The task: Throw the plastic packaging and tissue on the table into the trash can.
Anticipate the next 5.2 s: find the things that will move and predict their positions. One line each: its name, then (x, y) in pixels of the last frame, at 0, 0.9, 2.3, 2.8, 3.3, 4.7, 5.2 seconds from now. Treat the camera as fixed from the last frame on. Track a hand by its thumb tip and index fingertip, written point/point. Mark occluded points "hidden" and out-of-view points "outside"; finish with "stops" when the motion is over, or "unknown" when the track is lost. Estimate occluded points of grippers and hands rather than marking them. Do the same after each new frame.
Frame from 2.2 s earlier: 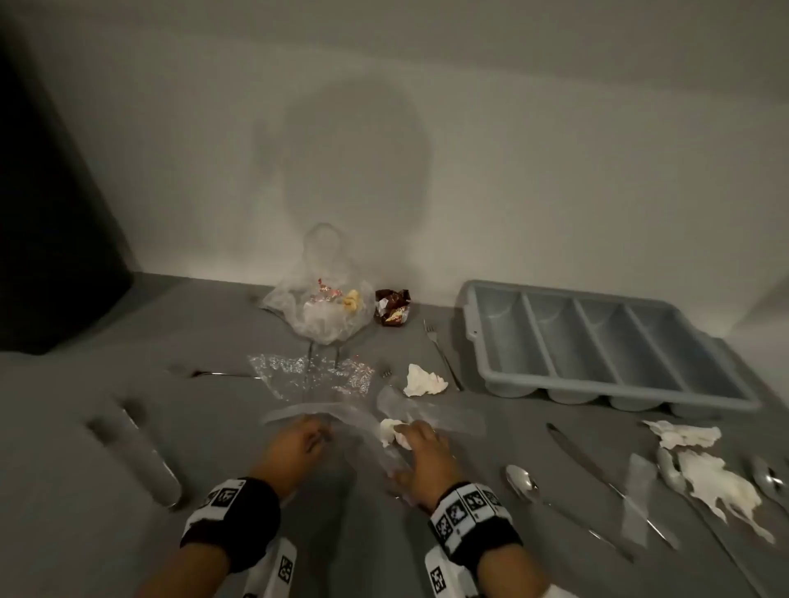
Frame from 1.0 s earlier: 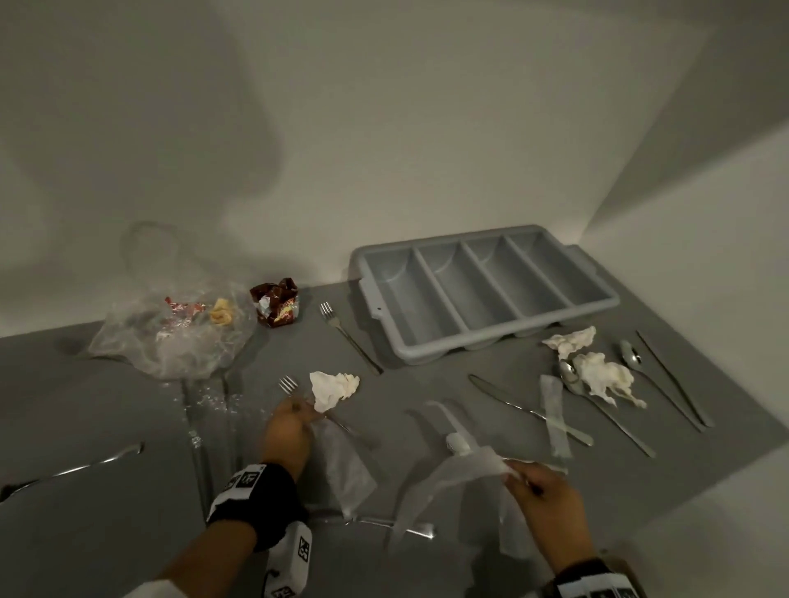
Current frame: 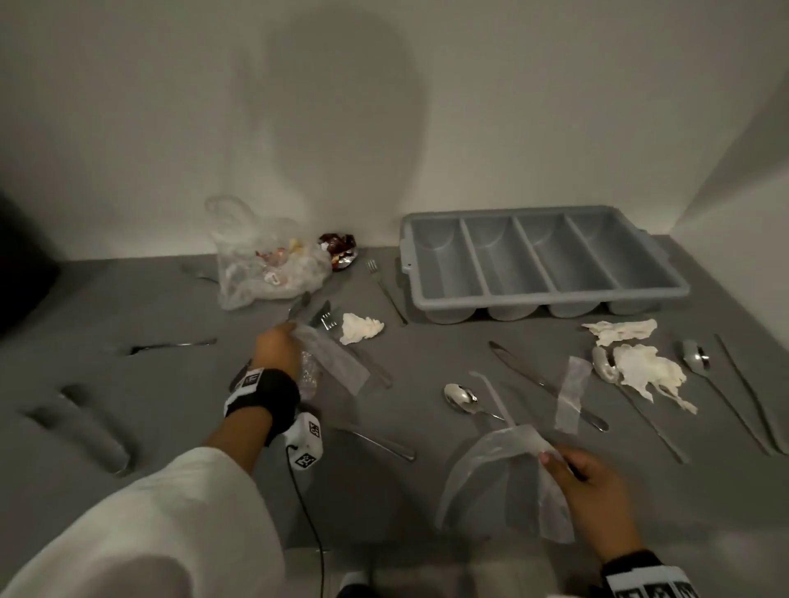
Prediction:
long translucent plastic wrapper: (505, 446) outside outside outside outside hidden hidden
translucent plastic sleeve: (333, 358) outside hidden hidden hidden hidden hidden
clear crinkled printed wrapper: (304, 374) outside outside hidden hidden hidden hidden
left hand: (294, 341)/(296, 330) (776, 597)/outside outside unknown
right hand: (542, 458)/(534, 452) outside outside unknown

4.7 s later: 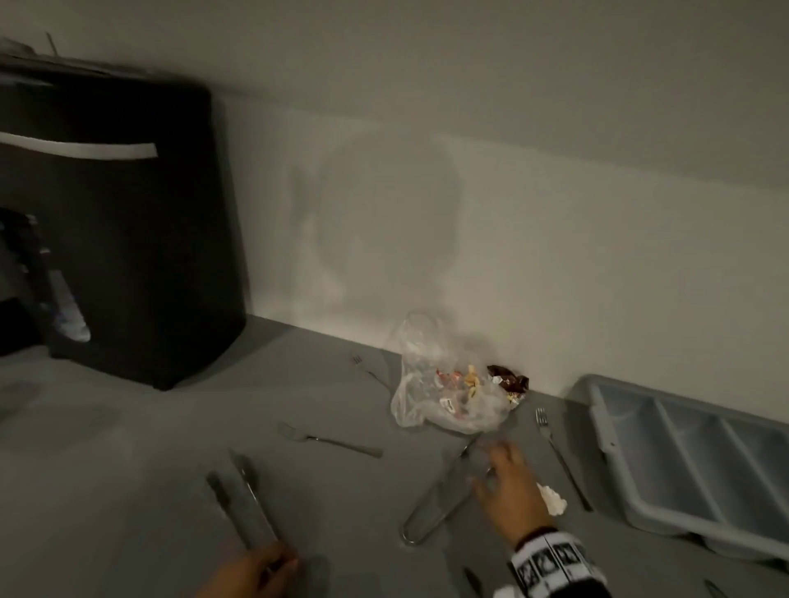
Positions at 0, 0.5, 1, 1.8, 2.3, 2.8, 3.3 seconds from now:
thin plastic bag: (446, 388) (433, 383) (553, 399) outside outside hidden outside
dark red snack wrapper: (508, 382) (508, 382) (508, 382) (535, 380) outside hidden outside

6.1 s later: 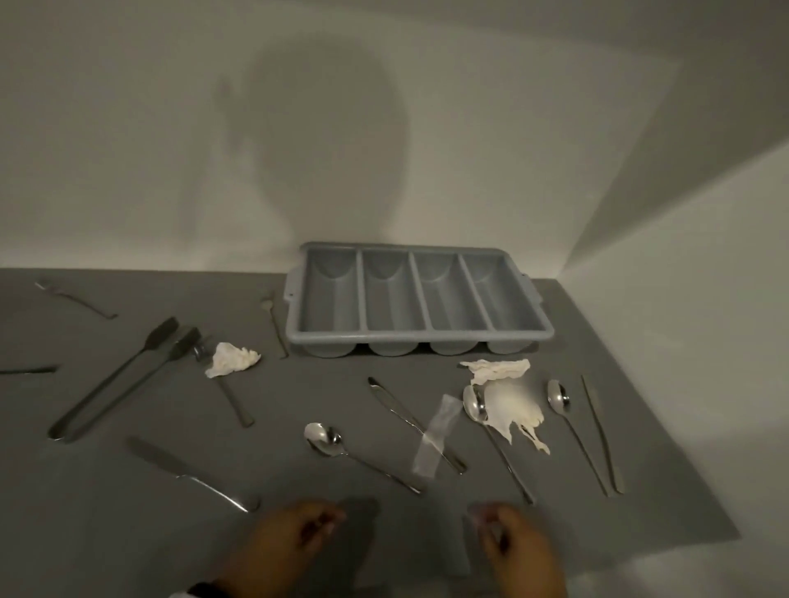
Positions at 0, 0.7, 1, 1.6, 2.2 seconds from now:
small crumpled white tissue: (231, 359) (244, 360) (257, 368) (452, 406) hidden
short clear plastic strip: (436, 435) (438, 428) (452, 448) (517, 570) outside
large torn white tissue: (514, 408) (514, 408) (514, 408) (514, 408) (525, 422)
narrow white tissue: (497, 369) (497, 369) (497, 369) (497, 369) (526, 387)

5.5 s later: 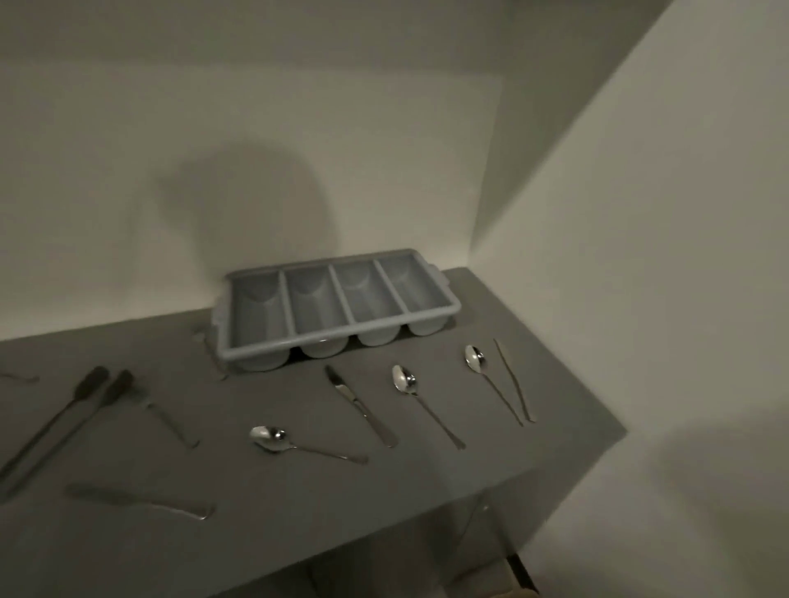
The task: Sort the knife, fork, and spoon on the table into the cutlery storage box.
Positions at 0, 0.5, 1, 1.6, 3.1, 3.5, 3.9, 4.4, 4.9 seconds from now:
metal tongs: (64, 425) (64, 425) (64, 425) (67, 429) (259, 314) stops
steel table knife: (139, 499) (139, 499) (139, 499) (118, 504) (356, 289) (312, 291) (313, 312) stops

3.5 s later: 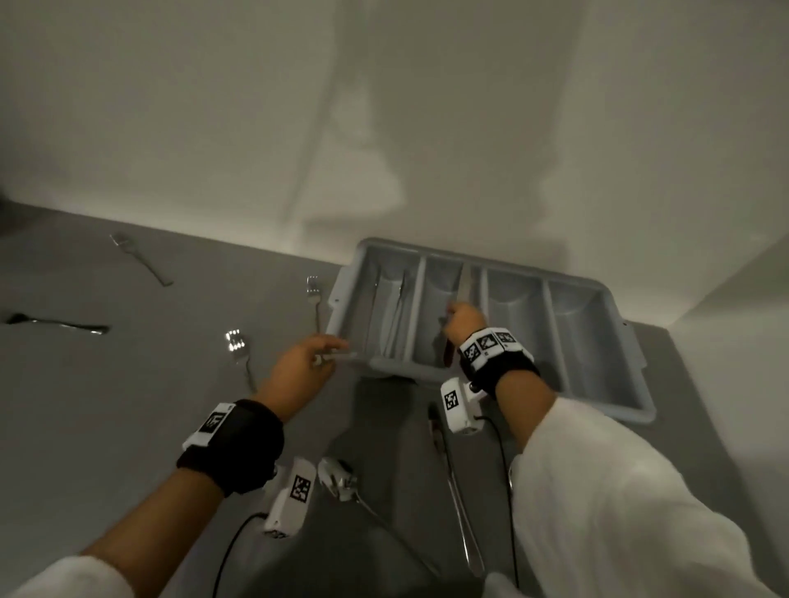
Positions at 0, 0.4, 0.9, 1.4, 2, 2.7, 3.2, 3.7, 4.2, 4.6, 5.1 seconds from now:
steel table knife: (454, 308) (444, 324) stops
steel table knife: (454, 490) (454, 490) (454, 490) (451, 468) (462, 468) (465, 334) (445, 322) (449, 338) stops
steel spoon: (372, 512) (372, 512) (372, 512) (372, 520) (365, 508) (355, 376) (337, 372) (423, 318) (509, 327) (515, 334) (506, 339)
left hand: (332, 362)/(353, 351) (246, 454)/(265, 445) (332, 512)/(309, 537) (374, 537)/(379, 530) (367, 519)/(357, 518) (376, 383)/(381, 382) (348, 400)/(352, 380) (435, 341)/(442, 320) (509, 345)/(520, 357) (513, 361)/(505, 355) (557, 390)/(567, 384)
right hand: (448, 325)/(446, 317) (430, 366)/(432, 363) (442, 407)/(446, 397) (459, 521)/(461, 510) (471, 524)/(475, 503) (473, 364)/(471, 342) (437, 360)/(447, 340) (485, 352)/(477, 343) (633, 566)/(621, 547) (644, 578)/(635, 560) (657, 575)/(648, 562)

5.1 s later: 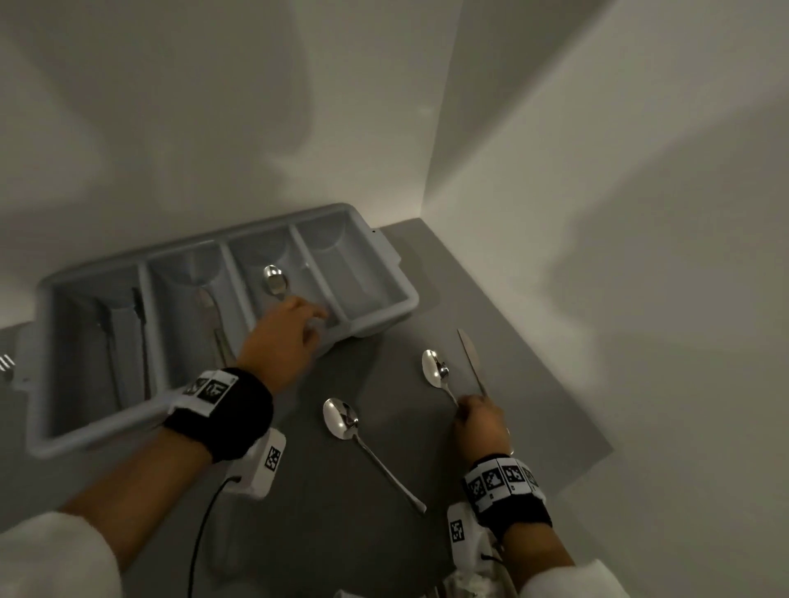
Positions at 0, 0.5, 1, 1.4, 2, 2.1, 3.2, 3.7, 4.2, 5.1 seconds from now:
steel table knife: (476, 370) (476, 370) (476, 370) (476, 370) (476, 370) (476, 370) (465, 371) (424, 288) hidden hidden
steel spoon: (369, 451) (368, 451) (327, 448) (263, 486) (168, 400) (177, 344) (289, 291) (284, 301) stops
steel spoon: (450, 391) (427, 390) (355, 318) (279, 282) (276, 298) stops
left hand: (316, 326)/(324, 315) (382, 448)/(355, 458) (337, 462)/(326, 450) (257, 496)/(256, 498) (164, 396)/(156, 389) (176, 335)/(167, 327) (302, 308)/(307, 294) (198, 455)/(225, 441) unknown
right hand: (459, 414)/(453, 408) (447, 402)/(443, 402) (387, 354)/(368, 339) (282, 303)/(286, 302) (286, 313)/(279, 310) (306, 304)/(285, 298) (482, 406)/(482, 406) (441, 322)/(446, 313) unknown

